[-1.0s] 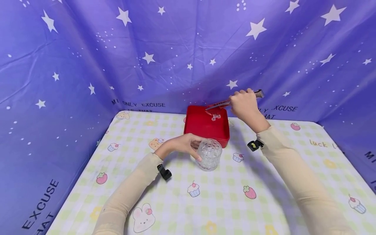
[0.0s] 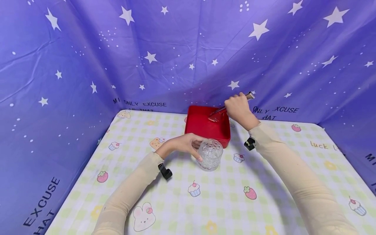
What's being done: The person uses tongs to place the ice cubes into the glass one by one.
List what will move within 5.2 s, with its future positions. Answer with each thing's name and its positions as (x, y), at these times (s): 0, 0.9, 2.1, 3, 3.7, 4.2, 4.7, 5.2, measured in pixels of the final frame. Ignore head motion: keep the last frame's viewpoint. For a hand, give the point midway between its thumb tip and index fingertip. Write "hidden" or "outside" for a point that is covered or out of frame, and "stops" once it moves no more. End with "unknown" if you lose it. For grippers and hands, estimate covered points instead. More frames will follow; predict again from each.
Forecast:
metal serving tongs: (229, 106) (226, 109) (229, 102) (238, 94) (241, 104) (235, 117) (232, 121) (230, 122)
small clear ice cube: (214, 119) (210, 122) (207, 108) (210, 100) (213, 116) (212, 132) (211, 139) (210, 142)
right hand: (236, 108) (234, 111) (236, 100) (250, 93) (251, 103) (245, 115) (241, 120) (239, 121)

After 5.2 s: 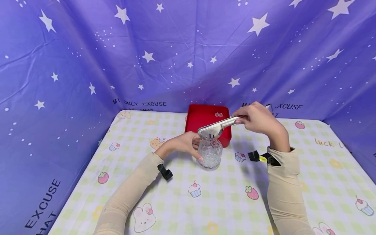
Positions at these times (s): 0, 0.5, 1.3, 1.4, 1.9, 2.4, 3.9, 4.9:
metal serving tongs: (230, 121) (230, 119) (236, 105) (236, 103) (235, 103) (233, 105) (232, 110) (229, 112)
right hand: (239, 120) (240, 118) (243, 103) (242, 102) (240, 102) (240, 103) (241, 111) (236, 113)

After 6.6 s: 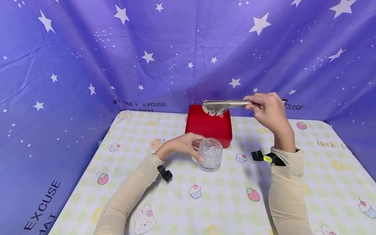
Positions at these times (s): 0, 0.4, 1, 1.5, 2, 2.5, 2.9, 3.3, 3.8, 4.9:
metal serving tongs: (240, 104) (238, 110) (233, 121) (231, 124) (230, 126) (229, 125) (229, 124) (230, 120) (229, 110) (233, 100)
small clear ice cube: (212, 114) (211, 123) (213, 138) (212, 141) (211, 143) hidden hidden hidden hidden hidden
right hand: (250, 102) (247, 109) (243, 119) (241, 122) (239, 125) (239, 124) (239, 123) (239, 120) (237, 110) (241, 100)

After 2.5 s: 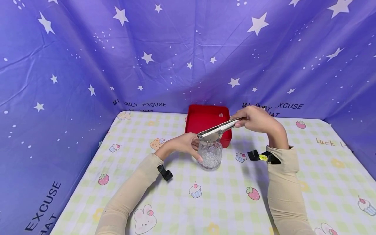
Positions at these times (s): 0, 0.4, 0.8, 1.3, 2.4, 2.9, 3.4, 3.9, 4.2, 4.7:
metal serving tongs: (229, 124) (229, 124) (229, 120) (228, 110) (232, 100) (234, 103) (234, 103) (233, 105) (232, 107) (231, 108)
right hand: (238, 124) (238, 123) (239, 119) (237, 110) (241, 100) (242, 103) (239, 103) (238, 103) (238, 105) (239, 108)

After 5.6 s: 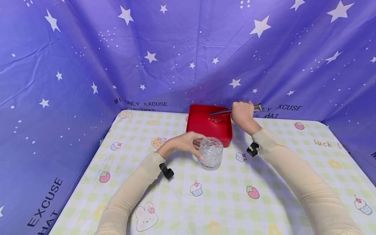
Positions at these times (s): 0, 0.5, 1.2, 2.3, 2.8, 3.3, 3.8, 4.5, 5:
metal serving tongs: (233, 110) (233, 111) (237, 105) (246, 100) (245, 105) (239, 114) (236, 120) (232, 123) (231, 124)
small clear ice cube: (217, 120) (217, 120) (217, 108) (221, 101) (217, 110) (215, 127) (214, 135) (213, 140) hidden
right hand: (242, 112) (242, 113) (244, 103) (258, 99) (255, 105) (249, 113) (246, 118) (242, 122) (241, 123)

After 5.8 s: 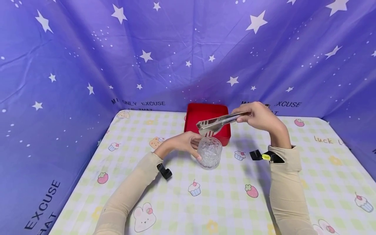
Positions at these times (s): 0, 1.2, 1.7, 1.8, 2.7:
metal serving tongs: (229, 119) (253, 100) (247, 105) (248, 106) (243, 123)
right hand: (240, 117) (263, 105) (258, 110) (257, 112) (251, 129)

